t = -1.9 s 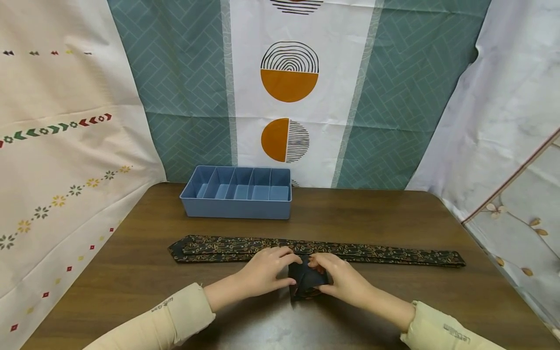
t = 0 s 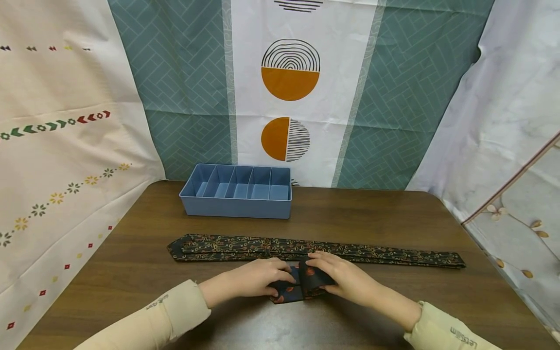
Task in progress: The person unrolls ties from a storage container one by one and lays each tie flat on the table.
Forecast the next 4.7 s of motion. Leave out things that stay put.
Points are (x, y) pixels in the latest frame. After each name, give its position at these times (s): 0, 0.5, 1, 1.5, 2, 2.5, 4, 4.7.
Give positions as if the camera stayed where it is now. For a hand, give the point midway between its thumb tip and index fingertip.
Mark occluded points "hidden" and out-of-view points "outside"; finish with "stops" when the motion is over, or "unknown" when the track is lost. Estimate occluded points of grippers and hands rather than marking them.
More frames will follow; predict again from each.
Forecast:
left hand: (284, 291) (285, 290) (281, 290) (277, 290) (275, 290) (272, 291) (280, 290) (305, 293)
right hand: (311, 277) (312, 282) (309, 284) (309, 285) (312, 287) (314, 286) (321, 286) (323, 287)

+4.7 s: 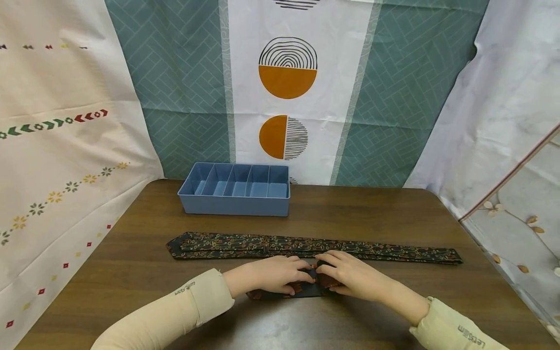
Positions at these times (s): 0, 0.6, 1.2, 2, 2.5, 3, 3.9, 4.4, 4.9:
navy tie with orange flowers: (302, 288) (304, 288) (301, 288) (295, 285) (293, 285) (288, 282) (284, 282) (291, 285) (302, 289)
left hand: (303, 290) (305, 291) (300, 290) (282, 292) (279, 293) (269, 292) (265, 291) (291, 286) (307, 292)

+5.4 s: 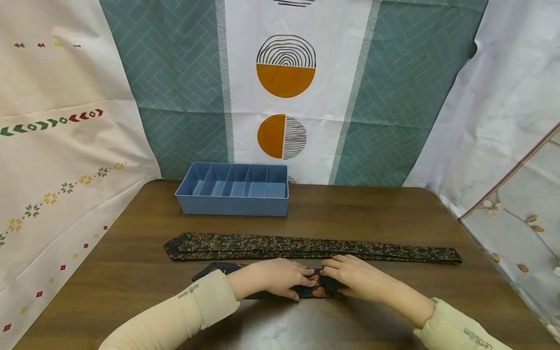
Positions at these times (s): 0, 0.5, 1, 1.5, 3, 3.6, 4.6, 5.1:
navy tie with orange flowers: (302, 291) (299, 290) (296, 289) (289, 288) (285, 284) (280, 284) (278, 282) (238, 268)
left hand: (306, 294) (302, 294) (298, 293) (292, 292) (276, 288) (271, 287) (275, 284) (308, 291)

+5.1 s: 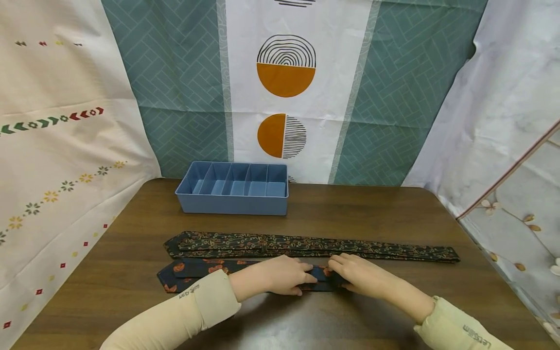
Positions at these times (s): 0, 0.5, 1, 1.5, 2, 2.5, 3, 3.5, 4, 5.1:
right hand: (334, 282) (337, 282) (340, 281) (346, 281) (349, 281) (354, 282) (358, 281) (362, 281) (364, 282) (369, 282)

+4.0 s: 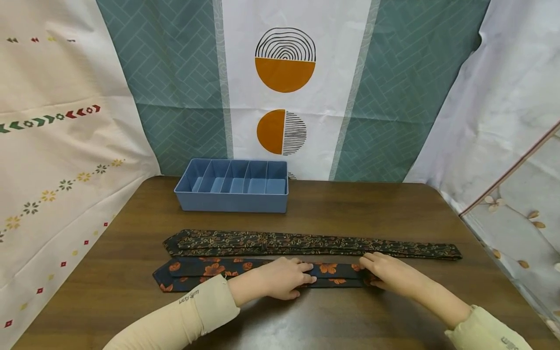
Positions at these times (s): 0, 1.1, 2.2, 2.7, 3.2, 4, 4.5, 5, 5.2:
navy tie with orange flowers: (244, 266) (244, 265) (247, 263) (251, 264) (252, 265) (256, 264) (251, 265) (261, 266) (266, 266)
left hand: (307, 289) (309, 288) (346, 290) (348, 288) (345, 287) (345, 287) (351, 287) (362, 286) (364, 285)
right hand: (364, 280) (369, 280) (376, 283) (381, 281) (383, 281) (393, 282) stops

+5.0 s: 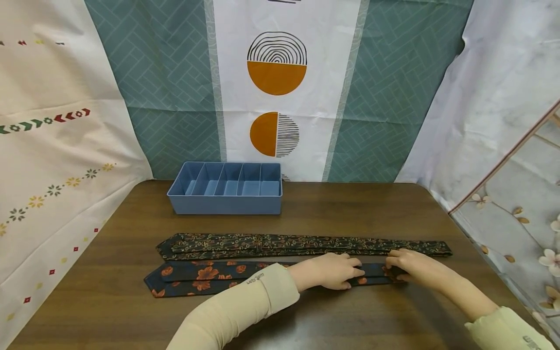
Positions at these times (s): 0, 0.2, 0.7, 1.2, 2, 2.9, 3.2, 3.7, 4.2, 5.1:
navy tie with orange flowers: (256, 267) (261, 268) (266, 268) (271, 270) (277, 271) (280, 269) (281, 270) (284, 270) (286, 272) (290, 274)
left hand: (356, 284) (359, 284) (365, 285) (370, 287) (376, 287) (376, 289) (373, 291) (379, 291) (396, 288) (406, 288)
right hand: (389, 278) (390, 279) (391, 279) (393, 277) (400, 277) (410, 280) (409, 276) (410, 276) (413, 276) (422, 277)

